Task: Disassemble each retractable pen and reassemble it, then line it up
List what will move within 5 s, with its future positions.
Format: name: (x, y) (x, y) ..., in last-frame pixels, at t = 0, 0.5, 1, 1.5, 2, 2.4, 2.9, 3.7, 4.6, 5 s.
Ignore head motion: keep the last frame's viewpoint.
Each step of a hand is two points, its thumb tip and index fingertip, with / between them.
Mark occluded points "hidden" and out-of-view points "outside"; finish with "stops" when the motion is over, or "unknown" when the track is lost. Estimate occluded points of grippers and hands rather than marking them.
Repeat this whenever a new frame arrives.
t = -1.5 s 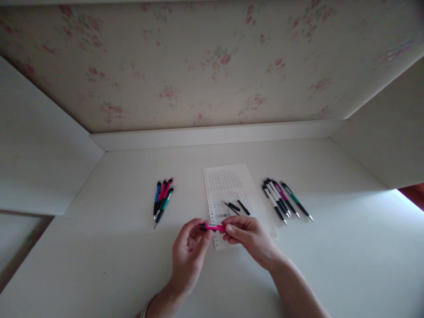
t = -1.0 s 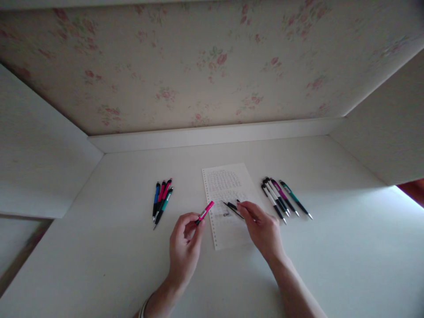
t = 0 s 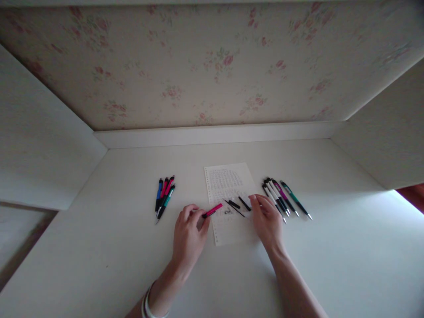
pink pen barrel: (212, 211) (213, 211) (213, 211) (213, 211) (213, 211) (213, 211) (213, 211) (214, 211) (217, 217) (223, 220)
left hand: (207, 217)/(208, 213) (229, 250)/(226, 256) (237, 260)/(244, 260) (235, 260)/(242, 261) (235, 260)/(240, 261) (236, 260)/(240, 261) (232, 251)/(229, 259) (209, 218)/(209, 207) (214, 224)/(216, 219) (216, 227)/(219, 221)
right hand: (253, 196)/(248, 199) (236, 214)/(246, 237) (213, 233)/(232, 247) (213, 233)/(233, 247) (212, 233)/(232, 247) (212, 233)/(231, 246) (232, 218)/(244, 241) (239, 197)/(232, 194) (236, 214)/(234, 211) (235, 216)/(234, 214)

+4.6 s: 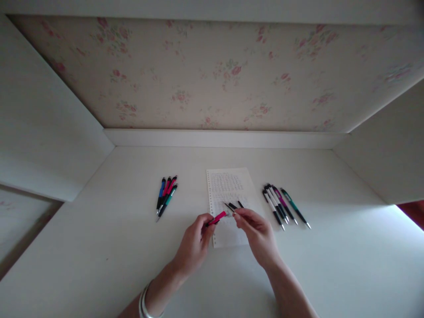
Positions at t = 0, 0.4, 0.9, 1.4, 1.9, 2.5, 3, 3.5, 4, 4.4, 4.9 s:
pink pen barrel: (217, 218) (222, 222) (223, 224) (222, 222) (216, 219) (219, 221) (222, 224) (222, 224) (223, 225) (223, 225) (218, 231)
thin ink refill: (230, 208) (230, 208) (230, 208) (230, 208) (234, 208) (243, 206) (252, 204) (244, 209) (246, 211) (244, 213) (237, 216)
left hand: (213, 225)/(215, 220) (215, 228)/(218, 223) (216, 229)/(219, 225) (216, 229)/(219, 224) (214, 227)/(215, 222) (215, 228)/(216, 223) (217, 230)/(219, 226) (217, 230)/(219, 226) (217, 230)/(219, 226) (218, 231)/(220, 228) (222, 237)/(225, 229)
right hand: (235, 216)/(234, 214) (235, 219)/(233, 217) (234, 224)/(232, 226) (236, 224)/(231, 214) (241, 215)/(239, 216) (243, 212)/(240, 213) (243, 215)/(241, 214) (234, 219)/(231, 218) (235, 217)/(228, 214) (234, 219)/(229, 228) (225, 225)/(218, 232)

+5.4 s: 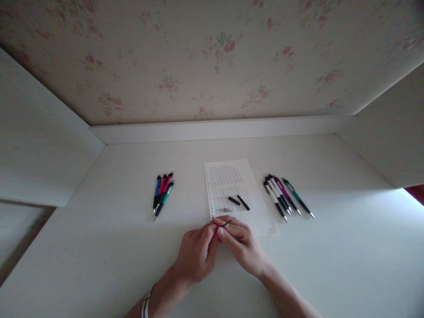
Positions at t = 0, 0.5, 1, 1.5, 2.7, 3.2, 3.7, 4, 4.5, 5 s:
thin ink refill: (225, 224) (213, 220) (221, 222) (219, 223) (220, 221) (223, 223) stops
black pen front tube: (244, 202) (244, 202) (244, 202) (242, 200) (255, 198) (249, 206) stops
left hand: (218, 236)/(223, 235) (208, 230)/(213, 232) (219, 236)/(222, 229) (215, 232)/(217, 239) (216, 230)/(217, 238) (219, 232)/(220, 239) stops
right hand: (218, 231)/(210, 238) (246, 205)/(241, 203) (220, 226)/(218, 235) (246, 205)/(243, 197) (254, 202)/(255, 189) (245, 204)/(242, 195) (232, 213)/(228, 211) (235, 211)/(231, 211) (239, 210)/(239, 208) (233, 213)/(234, 212)

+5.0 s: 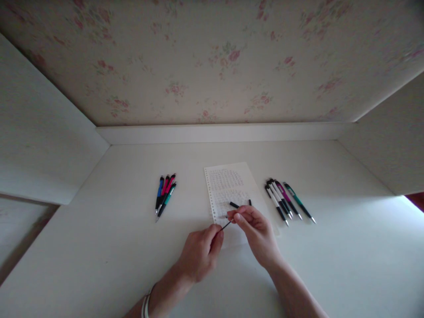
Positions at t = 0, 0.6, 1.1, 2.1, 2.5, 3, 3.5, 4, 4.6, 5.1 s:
black pen front tube: (250, 203) (250, 203) (250, 203) (239, 211) (229, 219) (224, 224) (223, 226) (229, 227) (225, 227) (223, 229)
left hand: (222, 234)/(223, 242) (221, 233)/(225, 239) (220, 233)/(222, 240) (221, 233)/(223, 240) (222, 233)/(223, 235) (222, 234)/(223, 228) (222, 235)/(222, 229) (223, 237)/(224, 236) (221, 236)/(224, 232) (224, 236)/(222, 233)
right hand: (236, 215)/(236, 214) (226, 225)/(225, 215) (252, 206)/(254, 200) (242, 212)/(238, 208) (231, 220)/(228, 219) (227, 224)/(223, 222) (225, 228)/(223, 223) (223, 230)/(228, 228) (228, 227)/(229, 214) (225, 227)/(227, 224)

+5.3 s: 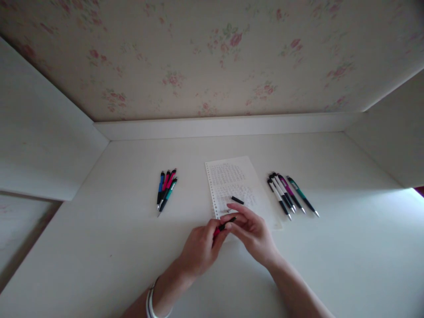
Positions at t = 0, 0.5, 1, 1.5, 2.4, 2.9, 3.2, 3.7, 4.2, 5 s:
pink pen barrel: (216, 233) (216, 231) (217, 233) (216, 231) (217, 233) (215, 225) hidden hidden hidden (213, 223)
black pen front tube: (227, 223) (226, 221) (228, 223) (226, 222) (227, 225) (225, 215) (224, 214) (224, 215) (223, 217) hidden
black rubber pen grip: (238, 201) (238, 201) (238, 201) (238, 201) (238, 201) (238, 200) (240, 200) (241, 207) (233, 213) (225, 215)
left hand: (226, 230)/(225, 226) (226, 230)/(224, 227) (226, 230)/(224, 229) (226, 230)/(224, 229) (226, 231)/(225, 228) (221, 225)/(224, 222) (219, 223)/(224, 213) (217, 222)/(221, 217) stops
right hand: (228, 225)/(226, 206) (229, 223)/(230, 203) (225, 226)/(229, 203) (229, 224)/(230, 199) (227, 227)/(230, 201) (240, 203)/(238, 194) (244, 203)/(237, 199) (247, 209)/(246, 201) (239, 214)/(238, 199) (234, 209)/(227, 207)

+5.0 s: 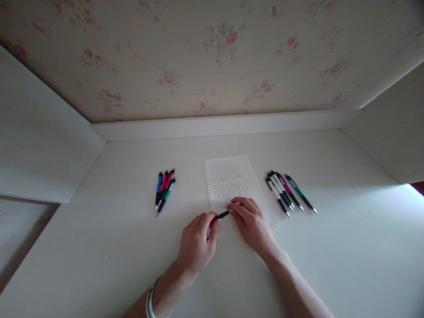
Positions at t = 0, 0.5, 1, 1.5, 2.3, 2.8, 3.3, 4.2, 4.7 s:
pink pen barrel: (212, 223) (213, 224) hidden hidden hidden hidden (230, 235) (224, 247) (275, 221)
black rubber pen grip: (223, 215) (225, 216) (225, 217) (227, 219) (226, 220) (224, 218) (238, 216) (230, 220) (245, 211)
silver pen tip cone: (230, 208) (243, 207) (234, 214) (236, 218) (233, 218) (238, 212) (243, 205) (232, 211) (236, 208)
left hand: (217, 222)/(219, 219) (218, 222)/(220, 218) (220, 223)/(221, 218) (220, 223)/(221, 221) (217, 222)/(219, 225) (218, 224)/(221, 219) (234, 253)/(237, 246) (240, 278)/(230, 261) (235, 246)/(235, 249)
right hand: (232, 209)/(225, 206) (246, 209)/(244, 207) (236, 214)/(232, 216) (237, 213)/(235, 222) (233, 220)/(228, 216) (233, 213)/(234, 222) (260, 200)/(251, 189) (215, 235)/(222, 245) (248, 199)/(237, 201)

